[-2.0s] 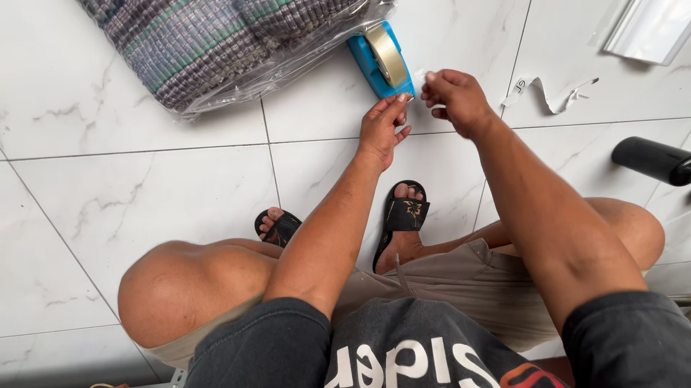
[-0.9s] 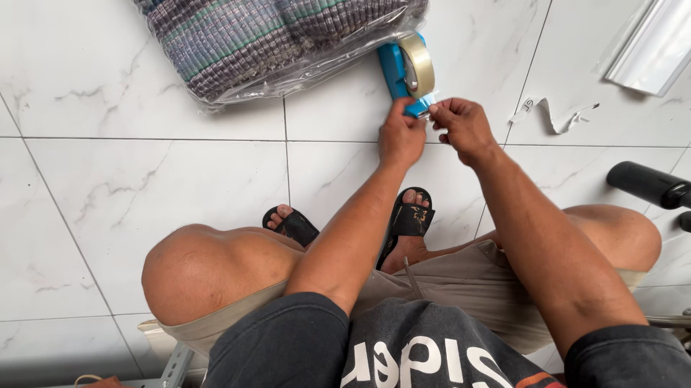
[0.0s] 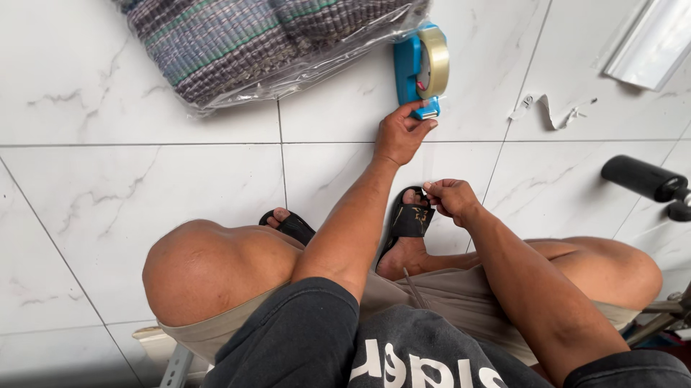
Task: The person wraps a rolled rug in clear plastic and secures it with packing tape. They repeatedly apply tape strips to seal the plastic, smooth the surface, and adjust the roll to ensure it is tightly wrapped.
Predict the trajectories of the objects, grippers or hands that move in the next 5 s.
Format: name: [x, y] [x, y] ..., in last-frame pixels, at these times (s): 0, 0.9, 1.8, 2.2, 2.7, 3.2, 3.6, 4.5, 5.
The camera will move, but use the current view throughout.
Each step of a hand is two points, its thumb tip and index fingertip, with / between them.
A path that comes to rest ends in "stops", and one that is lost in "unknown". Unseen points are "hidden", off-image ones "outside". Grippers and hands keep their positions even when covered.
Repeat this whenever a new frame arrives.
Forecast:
rolled woven rug in clear plastic: [270, 38] [270, 38] [270, 38] [264, 0] outside [254, 2] outside outside outside
strip of clear tape: [430, 156] [336, 113] [323, 80] [313, 51] [304, 41] [306, 52] outside hidden hidden
left hand: [436, 124]/[426, 105] [317, 92]/[316, 89] [334, 84]/[330, 77] [310, 44]/[306, 39] [300, 36]/[296, 35] [298, 49]/[299, 46] outside [207, 30]/outside [297, 79]/[302, 87]
right hand: [425, 183]/[430, 192] [357, 131]/[359, 139] [318, 58]/[323, 63] [318, 69]/[324, 79] [325, 49]/[314, 38] [324, 53]/[317, 44] [339, 38]/[325, 1] unknown

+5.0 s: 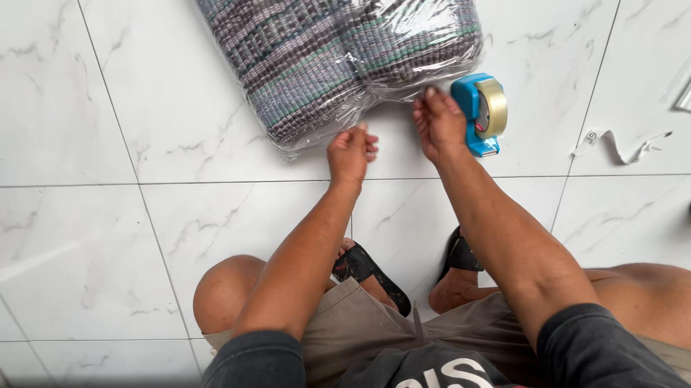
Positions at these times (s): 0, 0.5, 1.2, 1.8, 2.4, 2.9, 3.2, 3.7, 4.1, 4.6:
rolled woven rug in clear plastic: [340, 59] [338, 58] [346, 43] [346, 43] [348, 51] [339, 46] [304, 8] outside outside outside
left hand: [364, 126]/[368, 132] [308, 133]/[314, 132] [386, 119]/[383, 83] [390, 112]/[380, 76] [307, 151]/[319, 155] [303, 148]/[308, 152] [267, 90]/[257, 104] outside/[223, 4] [206, 11]/outside [121, 212]/[15, 133]
right hand: [427, 94]/[423, 92] [414, 86]/[420, 79] [407, 106]/[407, 83] [416, 91]/[434, 54] [412, 99]/[413, 97] [367, 134]/[367, 118] [460, 21]/outside outside outside outside

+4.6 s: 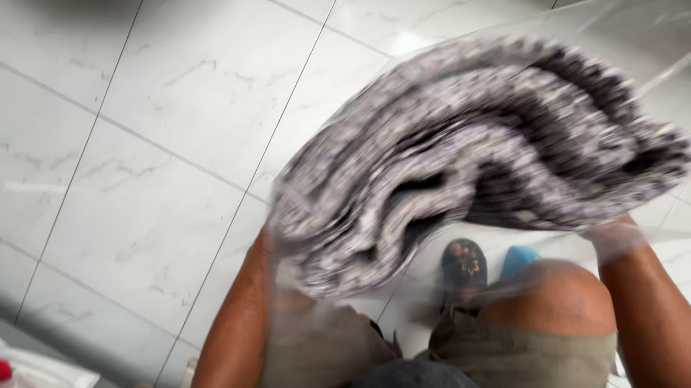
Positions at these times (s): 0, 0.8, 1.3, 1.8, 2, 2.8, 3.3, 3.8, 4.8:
rolled woven rug in clear plastic: [464, 151] [394, 222] [355, 268] [352, 279] [361, 261] [346, 325] [310, 315] [298, 319] [295, 282]
left hand: [333, 234]/[311, 162] [157, 226]/[181, 220] [138, 246]/[164, 248] [379, 213]/[312, 93] [374, 145]/[369, 146] [370, 239]/[371, 237] [266, 329]/[220, 230] [195, 288]/[208, 282] [148, 238]/[172, 232]
right hand: [551, 208]/[569, 135] outside/[685, 130] [580, 247]/[608, 218] [396, 269]/[405, 259] [380, 264]/[392, 262] [369, 271]/[383, 269] [398, 218]/[411, 225] [400, 223]/[410, 223] [414, 229]/[423, 215]

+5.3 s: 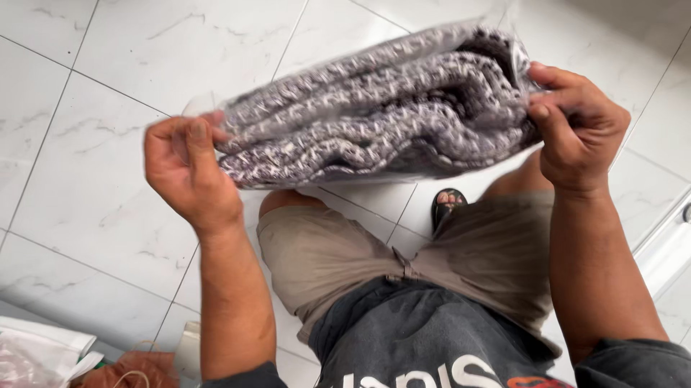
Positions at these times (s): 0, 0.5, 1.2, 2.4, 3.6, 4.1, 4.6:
rolled woven rug in clear plastic: [378, 113] [397, 102] [410, 107] [401, 133] [397, 145] [410, 129] [427, 111]
left hand: [196, 116]/[193, 122] [428, 150]/[397, 11] [422, 140]/[412, 90] [386, 120]/[381, 135] [368, 114]/[371, 89] [403, 174]/[398, 93] [399, 173]/[385, 95]
right hand: [534, 104]/[540, 93] [543, 97]/[574, 94] [466, 157]/[489, 90] [423, 145]/[435, 131] [404, 120]/[409, 116] [398, 87]/[404, 73] unknown

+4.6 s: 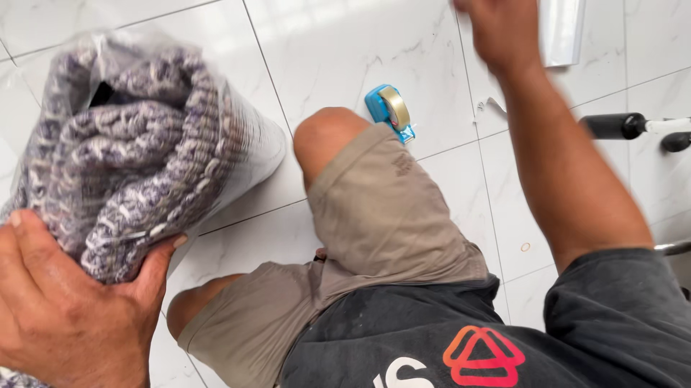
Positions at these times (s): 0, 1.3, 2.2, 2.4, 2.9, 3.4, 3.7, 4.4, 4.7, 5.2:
rolled woven rug in clear plastic: [124, 178] [127, 174] [122, 172] [121, 198] [94, 275] [107, 277] [105, 275] [101, 267] [101, 272] [103, 265]
strip of clear tape: hidden [408, 134] [407, 143] [389, 149] [311, 176] [56, 265] [54, 255] [41, 260] [26, 320] [65, 243]
left hand: [174, 246]/[27, 238] [141, 270]/[40, 262] [156, 258]/[37, 252] [180, 254]/[43, 233] [101, 277]/[48, 244] [98, 265]/[67, 238] [100, 268]/[50, 239] [90, 266]/[49, 237] [87, 271]/[45, 242] [91, 270]/[79, 247]

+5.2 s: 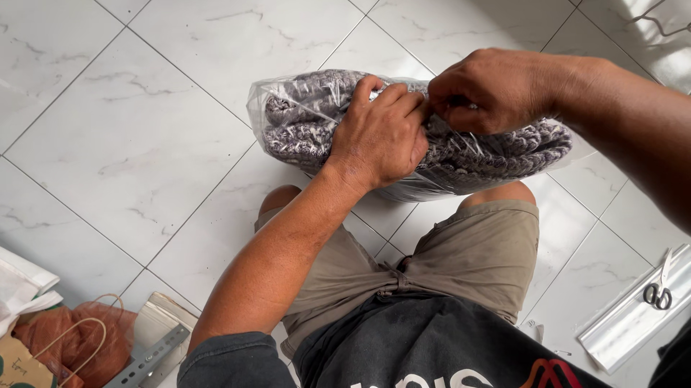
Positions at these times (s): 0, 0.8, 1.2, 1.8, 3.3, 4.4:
rolled woven rug in clear plastic: [416, 131] [415, 137] [414, 133] [415, 131] [416, 131] [437, 126]
strip of clear tape: [434, 108] [460, 98] [449, 100] [430, 104] [426, 103] hidden
left hand: [420, 127]/[415, 114] [421, 126]/[424, 95] [423, 119]/[420, 93] [426, 115]/[416, 100] [444, 137]/[424, 107] [458, 178]/[466, 69]
right hand: [447, 120]/[455, 114] [470, 108]/[495, 87] [497, 126]/[501, 98] [446, 117]/[447, 85] [423, 101]/[426, 93] [572, 194]/[584, 182]

